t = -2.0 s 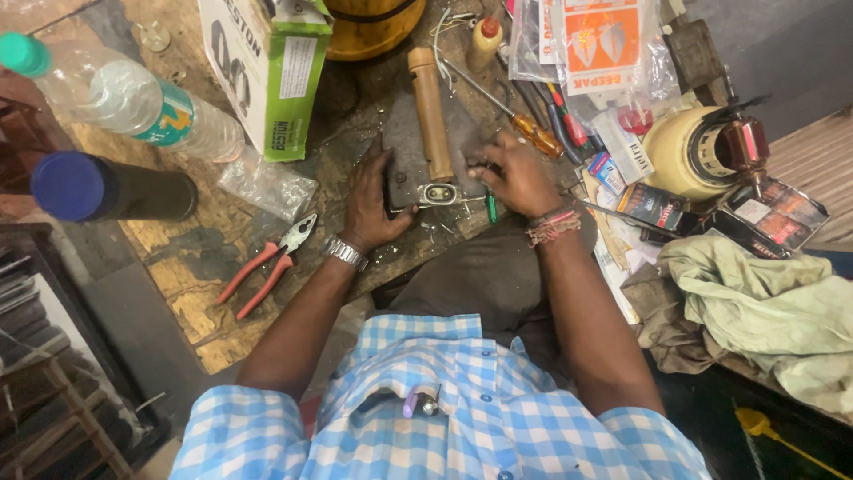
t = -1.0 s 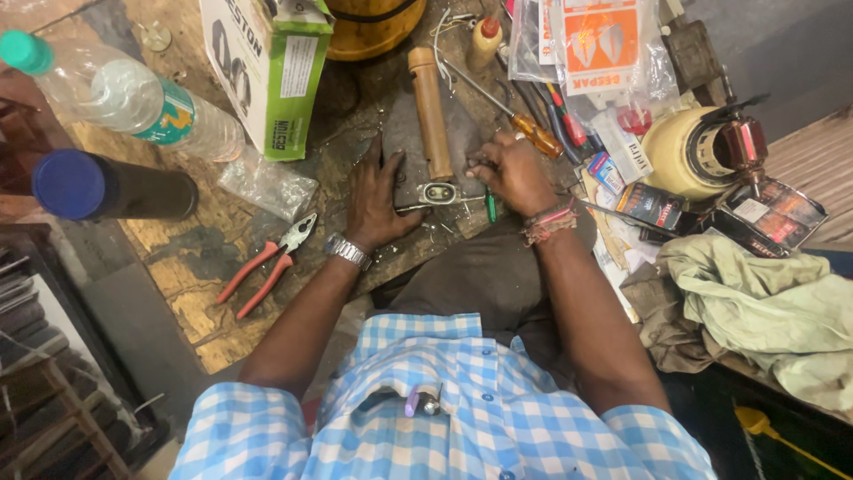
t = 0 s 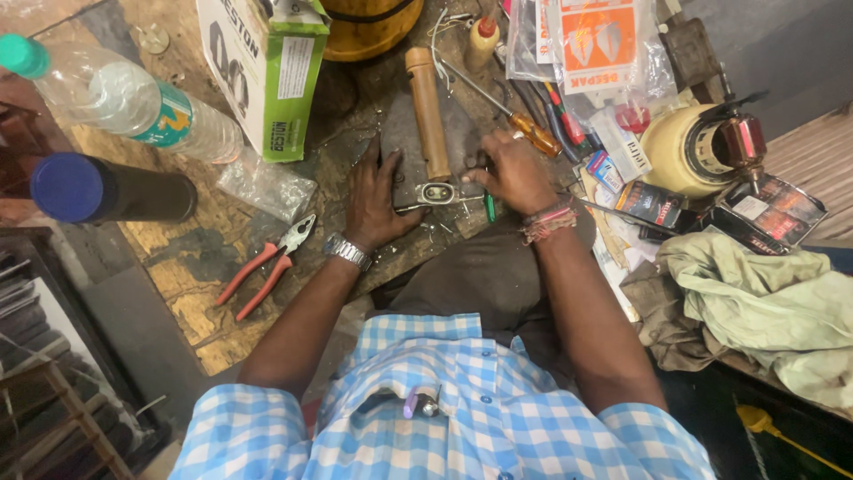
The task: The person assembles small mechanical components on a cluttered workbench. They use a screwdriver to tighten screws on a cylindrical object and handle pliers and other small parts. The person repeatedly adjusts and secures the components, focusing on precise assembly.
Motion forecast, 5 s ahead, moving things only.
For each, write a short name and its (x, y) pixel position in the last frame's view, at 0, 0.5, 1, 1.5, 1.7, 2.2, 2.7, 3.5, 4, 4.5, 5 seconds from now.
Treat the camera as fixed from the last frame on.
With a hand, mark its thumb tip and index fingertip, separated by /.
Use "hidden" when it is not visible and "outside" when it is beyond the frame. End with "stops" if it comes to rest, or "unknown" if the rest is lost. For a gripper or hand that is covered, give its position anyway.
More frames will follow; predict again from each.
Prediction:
left hand: (423, 208)/(395, 148) (420, 217)/(369, 146) (405, 207)/(374, 166) (402, 186)/(399, 166) (402, 181)/(393, 169) (403, 182)/(396, 172) (402, 186)/(395, 164) (400, 183)/(398, 171) (402, 180)/(384, 176) (406, 177)/(393, 172) (397, 183)/(400, 173)
right hand: (466, 178)/(483, 150) (470, 181)/(478, 150) (467, 177)/(483, 156) (466, 175)/(474, 158) (465, 177)/(480, 151) (464, 178)/(476, 156) (465, 176)/(469, 147) (465, 178)/(471, 148) (459, 173)/(466, 156) (458, 172)/(474, 157) (457, 173)/(480, 155)

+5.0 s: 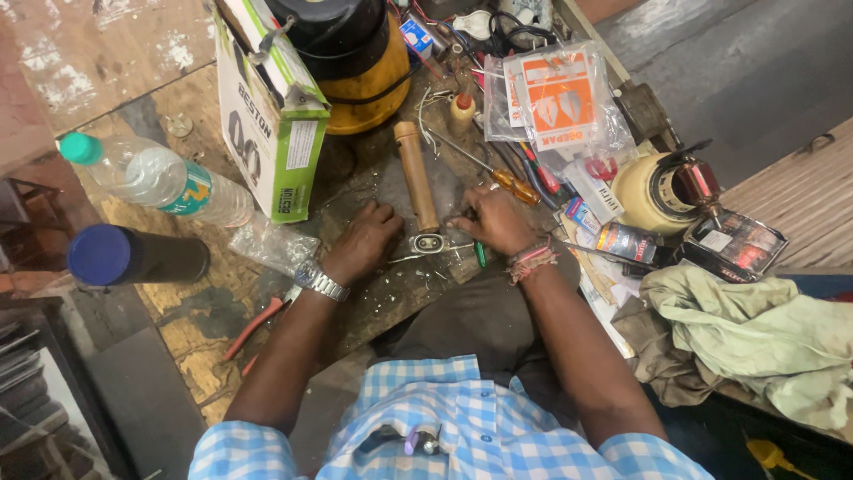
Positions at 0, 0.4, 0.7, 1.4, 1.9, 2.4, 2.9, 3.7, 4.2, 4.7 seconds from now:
left hand: (395, 238)/(397, 228) (404, 233)/(384, 232) (404, 234)/(387, 233) (400, 233)/(388, 228) (401, 235)/(385, 231) (402, 236)/(380, 237) (400, 237)/(387, 230) (405, 233)/(390, 229) (411, 157)/(402, 158) (421, 156)/(419, 166)

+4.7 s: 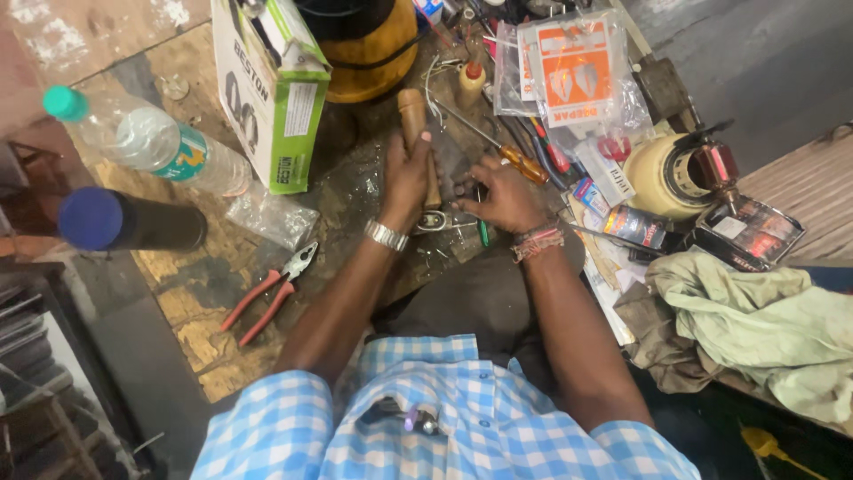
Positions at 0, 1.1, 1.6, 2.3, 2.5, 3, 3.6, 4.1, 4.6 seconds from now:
left hand: (426, 129)/(424, 140) (420, 149)/(414, 146) (408, 145)/(398, 145) (410, 250)/(383, 192) (406, 242)/(385, 185) stops
right hand: (459, 208)/(464, 179) (461, 209)/(462, 180) (452, 205)/(467, 186) (461, 205)/(457, 183) (458, 194)/(461, 180) (459, 193)/(455, 178) (464, 198)/(457, 181) (459, 198)/(456, 181) (478, 164)/(485, 149)

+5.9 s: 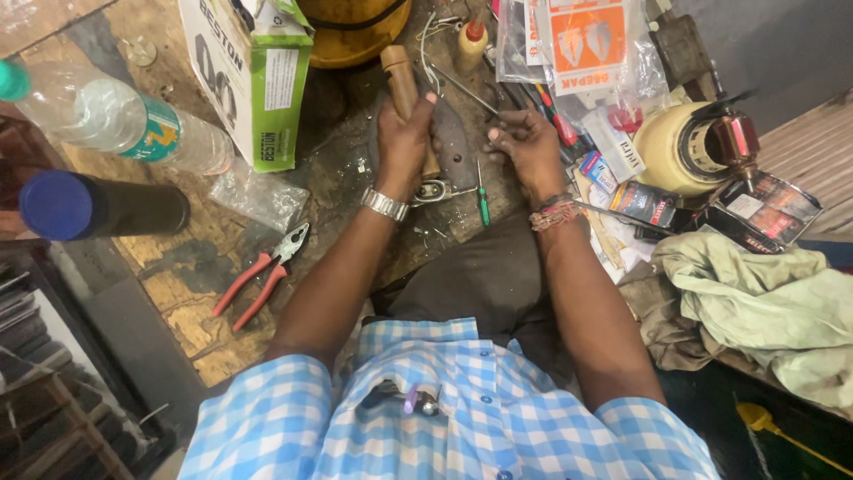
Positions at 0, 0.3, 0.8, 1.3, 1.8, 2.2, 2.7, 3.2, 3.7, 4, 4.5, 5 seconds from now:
metal clothes iron with wooden handle: (414, 135) (416, 140) (416, 157) (418, 158) (415, 143) stops
left hand: (433, 92)/(423, 97) (435, 112)/(422, 107) (439, 147)/(430, 140) (445, 147)/(436, 136) (452, 129)/(426, 81) (466, 142)/(467, 125) (453, 140)/(458, 120) (453, 148)/(457, 127) (466, 154)/(476, 131) (465, 150)/(479, 128) (460, 142)/(453, 133) (465, 135)/(455, 127)
right hand: (491, 131)/(499, 115) (493, 137)/(500, 115) (492, 161)/(500, 136) (493, 161)/(507, 132) (508, 129)/(514, 118) (485, 129)/(484, 124) (480, 135)/(483, 121) (477, 133)/(471, 127) (478, 143)/(475, 116) (481, 139)/(482, 110) (477, 138)/(480, 114) (479, 141)/(472, 122)

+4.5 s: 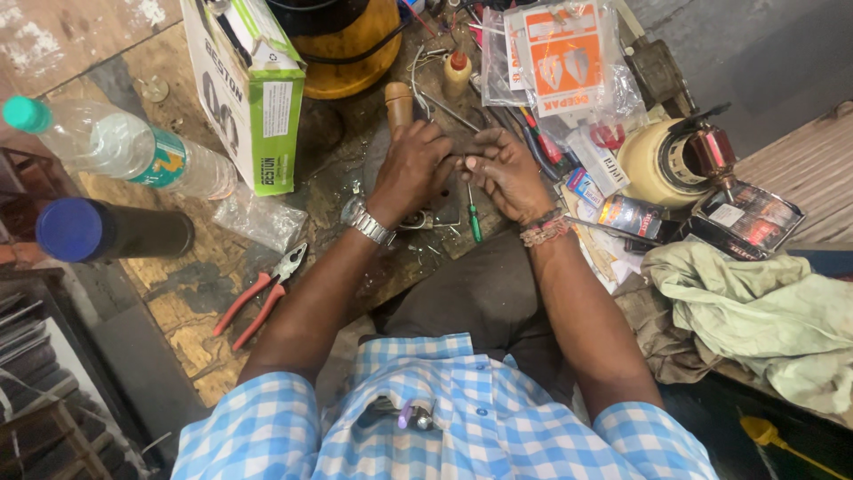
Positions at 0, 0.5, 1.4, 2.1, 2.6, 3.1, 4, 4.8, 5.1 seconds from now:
small green screwdriver: (472, 213) (472, 213) (472, 213) (472, 213) (472, 213) (472, 213) (472, 213) (473, 204) (471, 194)
left hand: (453, 164)/(446, 155) (457, 157)/(448, 150) (427, 143)/(405, 96) (430, 168)/(386, 123) (423, 171)/(381, 129) (423, 157)/(380, 112) (423, 136)/(378, 88) stops
right hand: (470, 160)/(472, 138) (472, 163)/(465, 145) (511, 132)/(504, 120) (454, 9)/outside (457, 14)/(461, 1) (499, 24)/(507, 19) (481, 164)/(473, 151) (467, 251)/(482, 230) (481, 232)/(482, 228)

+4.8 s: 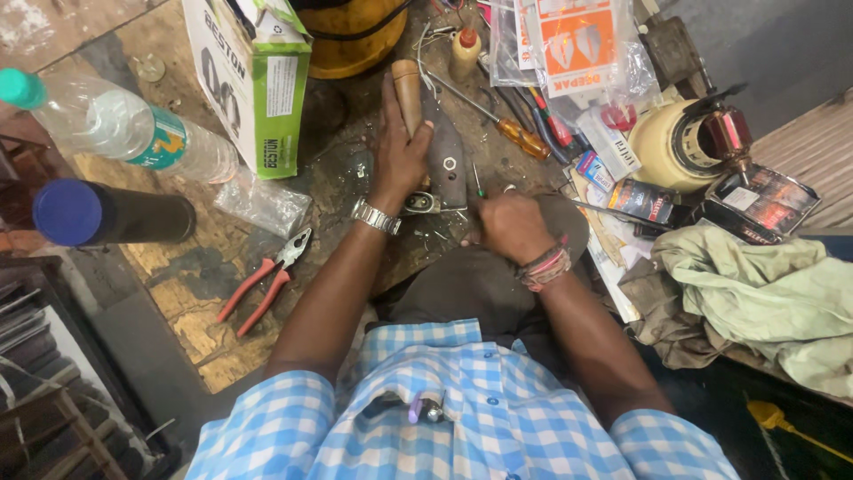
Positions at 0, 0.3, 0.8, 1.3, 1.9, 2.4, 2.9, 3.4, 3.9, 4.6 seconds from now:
right hand: (471, 238)/(486, 216) (485, 218)/(486, 214) (464, 154)/(459, 149) (459, 173)/(463, 162) (461, 183)/(466, 173) (458, 187)/(457, 163) (452, 190)/(458, 167) (452, 185)/(463, 171) (451, 186)/(466, 169) (451, 188)/(460, 165)

